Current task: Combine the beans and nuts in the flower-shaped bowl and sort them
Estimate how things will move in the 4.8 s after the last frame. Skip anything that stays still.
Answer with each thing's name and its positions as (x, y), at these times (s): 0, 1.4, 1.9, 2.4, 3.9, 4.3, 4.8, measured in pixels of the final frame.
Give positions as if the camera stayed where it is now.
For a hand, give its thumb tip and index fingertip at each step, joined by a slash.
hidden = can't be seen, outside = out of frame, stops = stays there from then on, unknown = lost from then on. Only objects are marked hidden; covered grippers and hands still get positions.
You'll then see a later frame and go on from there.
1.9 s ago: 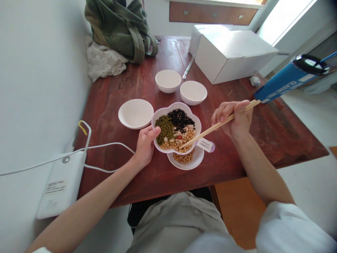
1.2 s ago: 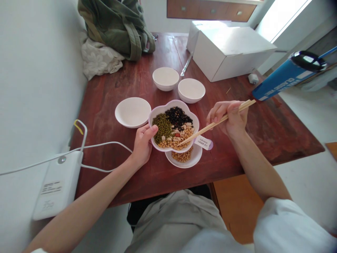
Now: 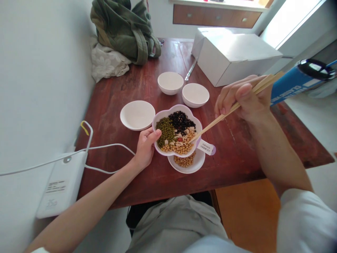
pair of wooden chopsticks: (235, 108) (228, 110) (221, 111) (221, 112) (222, 126) (222, 126) (225, 124)
right hand: (242, 88)/(225, 117) (214, 104)/(216, 121) (208, 106)/(212, 119) (214, 101)/(212, 118) (234, 103)/(228, 124) (237, 103)/(227, 125) (256, 97)/(231, 120)

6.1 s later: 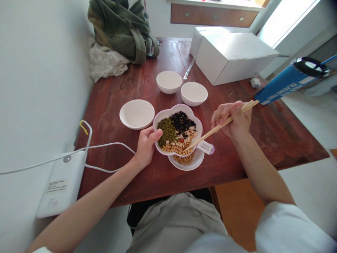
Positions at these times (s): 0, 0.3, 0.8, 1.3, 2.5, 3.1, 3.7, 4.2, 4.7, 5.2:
pair of wooden chopsticks: (221, 126) (220, 125) (221, 125) (222, 125) (220, 126) (217, 125) (218, 122) (221, 121) (225, 119) (226, 118)
right hand: (243, 105)/(226, 125) (243, 102)/(226, 124) (236, 106)/(222, 127) (238, 106)/(223, 126) (244, 97)/(226, 121) (240, 95)/(226, 118) (241, 91)/(227, 116) (243, 90)/(230, 114) (253, 83)/(237, 111) (256, 83)/(235, 111)

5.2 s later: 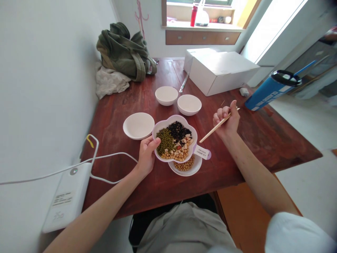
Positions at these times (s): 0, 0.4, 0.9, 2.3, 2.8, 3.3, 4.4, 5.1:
flower-shaped bowl of beans and nuts: (175, 139) (170, 134) (161, 125) (161, 128) (160, 127) (159, 124) (165, 125) (166, 127)
pair of wooden chopsticks: (220, 125) (225, 131) (227, 140) (260, 130) (251, 111) (213, 105) (192, 144) (213, 140)
white bowl with soybeans: (185, 164) (185, 164) (185, 164) (233, 134) (238, 130) stops
small white bowl: (189, 105) (189, 105) (189, 105) (189, 105) (189, 105) (188, 106) (174, 167) (174, 168)
left hand: (162, 138)/(164, 140) (160, 138)/(161, 135) (155, 135)/(152, 137) (146, 132)/(150, 123) (145, 133)/(148, 128) (150, 135)/(151, 128) (160, 141)/(156, 126) (161, 142)/(159, 126)
right hand: (240, 94)/(227, 118) (240, 94)/(232, 120) (203, 129)/(212, 138) (240, 127)/(253, 133) (230, 107)/(234, 113) (198, 106)/(204, 107) (181, 151)/(184, 152) (182, 122)/(192, 132)

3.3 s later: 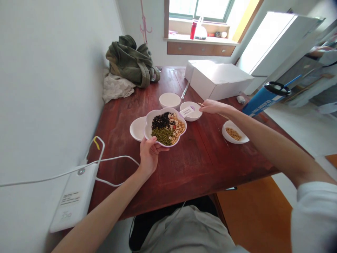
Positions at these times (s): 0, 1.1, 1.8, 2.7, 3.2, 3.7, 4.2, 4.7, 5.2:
flower-shaped bowl of beans and nuts: (165, 127) (171, 128) (172, 130) (176, 134) (176, 137) (174, 136) stops
pair of wooden chopsticks: (213, 110) (195, 146) (215, 142) (218, 138) (218, 135) (224, 125) (203, 132) (202, 133) (198, 134)
small white bowl: (191, 111) (180, 166) stops
left hand: (157, 137)/(158, 131) (167, 142)/(162, 129) (168, 143)/(164, 129) (165, 142)/(168, 128) (167, 138)/(169, 132) (166, 139)/(167, 129) (166, 139)/(168, 136) (163, 138)/(166, 134) (161, 135)/(165, 132)
right hand: (199, 111)/(205, 113) (185, 153)/(187, 154) (186, 125)/(195, 135) (191, 128)/(205, 133) (193, 122)/(205, 133) (235, 90)/(225, 117) (223, 109)/(208, 126) (223, 110)/(208, 128) (217, 113)/(206, 130)

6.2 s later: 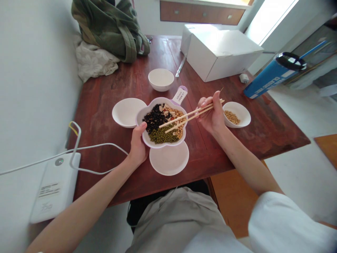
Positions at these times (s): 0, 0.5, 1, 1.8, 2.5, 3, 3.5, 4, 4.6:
pair of wooden chopsticks: (192, 115) (196, 112) (231, 107) (230, 107) (210, 120) (200, 123) (197, 124) (200, 126) (204, 124)
left hand: (146, 121)/(153, 121) (146, 121)/(154, 120) (145, 120)/(152, 120) (145, 121)/(152, 120) (145, 121)/(154, 120) (143, 118)/(152, 114) (141, 118)/(153, 118) (141, 119)/(153, 120) (142, 119)/(153, 122)
right hand: (218, 89)/(206, 107) (220, 87)/(205, 106) (264, 76)/(238, 98) (242, 87)/(224, 111) (214, 114)/(202, 120) (199, 124)/(193, 126) (203, 118)/(192, 129) (210, 117)/(200, 132) (212, 114)/(199, 130)

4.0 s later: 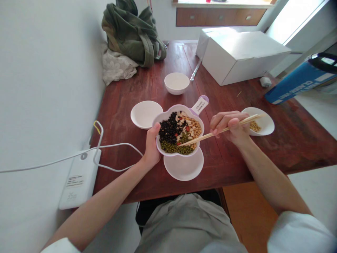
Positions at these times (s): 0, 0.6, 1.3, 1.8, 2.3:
pair of wooden chopsticks: (219, 131) (223, 130) (226, 129) (223, 131) (223, 131)
right hand: (231, 123)/(218, 138) (235, 119)/(217, 136) (237, 116)/(219, 133) (240, 112)/(220, 133) (250, 114)/(221, 132)

